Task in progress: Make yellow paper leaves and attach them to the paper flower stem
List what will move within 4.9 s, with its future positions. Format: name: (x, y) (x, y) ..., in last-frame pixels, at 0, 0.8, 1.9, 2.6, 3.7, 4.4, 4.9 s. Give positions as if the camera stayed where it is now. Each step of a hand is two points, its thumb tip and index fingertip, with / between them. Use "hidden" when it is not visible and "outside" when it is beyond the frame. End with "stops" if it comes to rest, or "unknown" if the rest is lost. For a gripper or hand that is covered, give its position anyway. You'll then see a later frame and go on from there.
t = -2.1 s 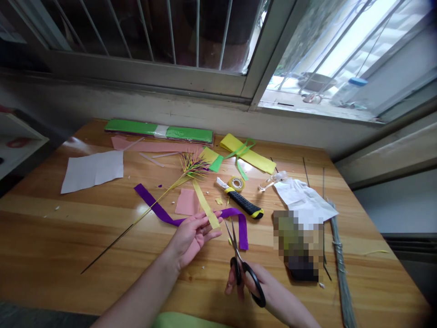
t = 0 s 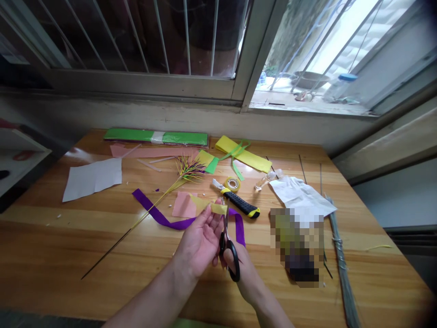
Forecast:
black-handled scissors: (226, 240) (226, 239) (223, 238) (233, 246) (233, 256) (232, 257) (232, 259)
left hand: (209, 208)/(213, 201) (208, 208)/(213, 201) (206, 206)/(209, 200) (214, 207)/(212, 203) (217, 211)/(203, 199) (215, 210)/(201, 195) (216, 212)/(205, 198)
right hand: (223, 247)/(216, 255) (220, 246)/(219, 261) (214, 245)/(216, 261) (240, 260)/(228, 270) (239, 278)/(230, 282) (228, 275)/(229, 282) (239, 290)/(226, 284)

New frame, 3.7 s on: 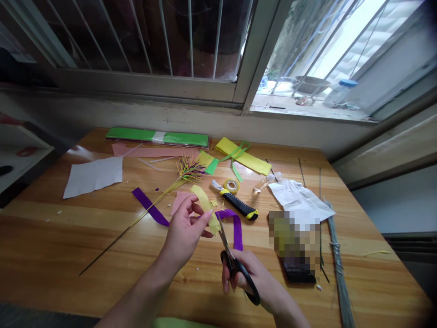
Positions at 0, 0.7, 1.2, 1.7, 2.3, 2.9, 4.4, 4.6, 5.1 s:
right hand: (235, 277)/(226, 282) (225, 274)/(225, 282) (234, 289)/(223, 284) (231, 274)/(216, 269) (231, 279)/(220, 278) (224, 275)/(224, 282) (225, 278)/(227, 285) (228, 278)/(228, 284) (229, 276)/(228, 285)

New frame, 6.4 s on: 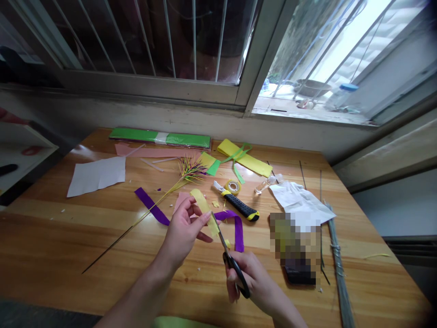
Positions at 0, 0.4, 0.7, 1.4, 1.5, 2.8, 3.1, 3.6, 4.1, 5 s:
yellow paper strip: (205, 210) (209, 210) (211, 212) (217, 217) (216, 217) (213, 214) (212, 217) (219, 228) stops
left hand: (214, 210)/(205, 199) (213, 211)/(204, 199) (214, 215)/(205, 199) (220, 220)/(209, 203) (220, 220)/(209, 203) (213, 215)/(208, 199) (211, 208)/(210, 204) (218, 219)/(211, 207) (220, 220)/(211, 204) (220, 220)/(210, 203)
right hand: (220, 268)/(231, 282) (229, 275)/(229, 283) (233, 275)/(226, 281) (229, 269)/(226, 274) (229, 269)/(226, 274) (224, 261)/(232, 276) (223, 266)/(233, 279) (236, 273)/(224, 278) (230, 267)/(222, 274) (225, 264)/(225, 273)

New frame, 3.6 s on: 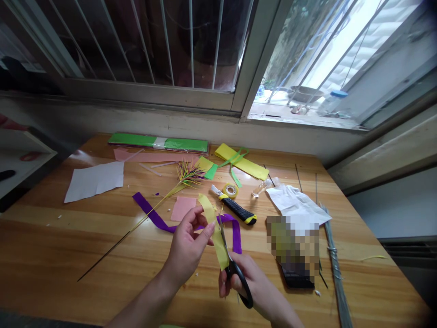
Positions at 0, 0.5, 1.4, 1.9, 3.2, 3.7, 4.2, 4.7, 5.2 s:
right hand: (232, 277)/(221, 282) (226, 271)/(219, 278) (221, 268)/(222, 277) (225, 268)/(215, 276) (220, 267)/(222, 280) (219, 272)/(218, 278) (223, 269)/(221, 280) (223, 264)/(219, 277) (224, 266)/(212, 265)

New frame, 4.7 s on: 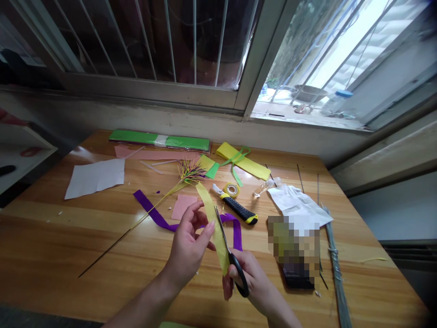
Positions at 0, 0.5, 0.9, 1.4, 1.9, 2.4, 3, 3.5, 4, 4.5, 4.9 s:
left hand: (215, 221)/(206, 202) (218, 230)/(209, 205) (216, 219)/(211, 206) (220, 222)/(218, 220) (216, 218)/(213, 214) (216, 217)/(212, 222) (216, 215)/(212, 225) (215, 213)/(211, 226) stops
right hand: (225, 264)/(221, 277) (227, 266)/(213, 265) (223, 264)/(220, 273) (225, 255)/(219, 266) (226, 261)/(220, 268) (218, 269)/(217, 270) (222, 273)/(216, 272) (212, 268)/(219, 275) (216, 268)/(221, 273) (214, 261)/(222, 272) (213, 259)/(223, 270)

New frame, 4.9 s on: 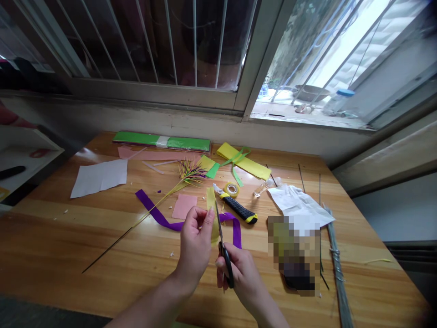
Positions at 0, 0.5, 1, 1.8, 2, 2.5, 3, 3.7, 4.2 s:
black-handled scissors: (222, 242) (223, 243) (223, 241) (229, 234) (230, 239) (229, 226) (224, 215) (241, 177) (226, 249)
yellow paper strip: (213, 220) (216, 220) (216, 221) (185, 210) (187, 222) (185, 224) (209, 256) (218, 252) (211, 244)
left hand: (213, 209)/(210, 221) (217, 212)/(212, 224) (218, 214)/(212, 226) (186, 196)/(183, 198) (188, 200)/(186, 201) (181, 207)/(182, 198) (220, 245)/(226, 228) (229, 224)/(225, 229) (214, 215)/(212, 199)
right hand: (212, 255)/(221, 267) (217, 256)/(217, 268) (218, 253)/(217, 263) (224, 245)/(233, 248) (223, 243)/(229, 247) (202, 239)/(214, 233) (220, 258)/(220, 234) (238, 190)/(229, 193) (225, 267)/(215, 266)

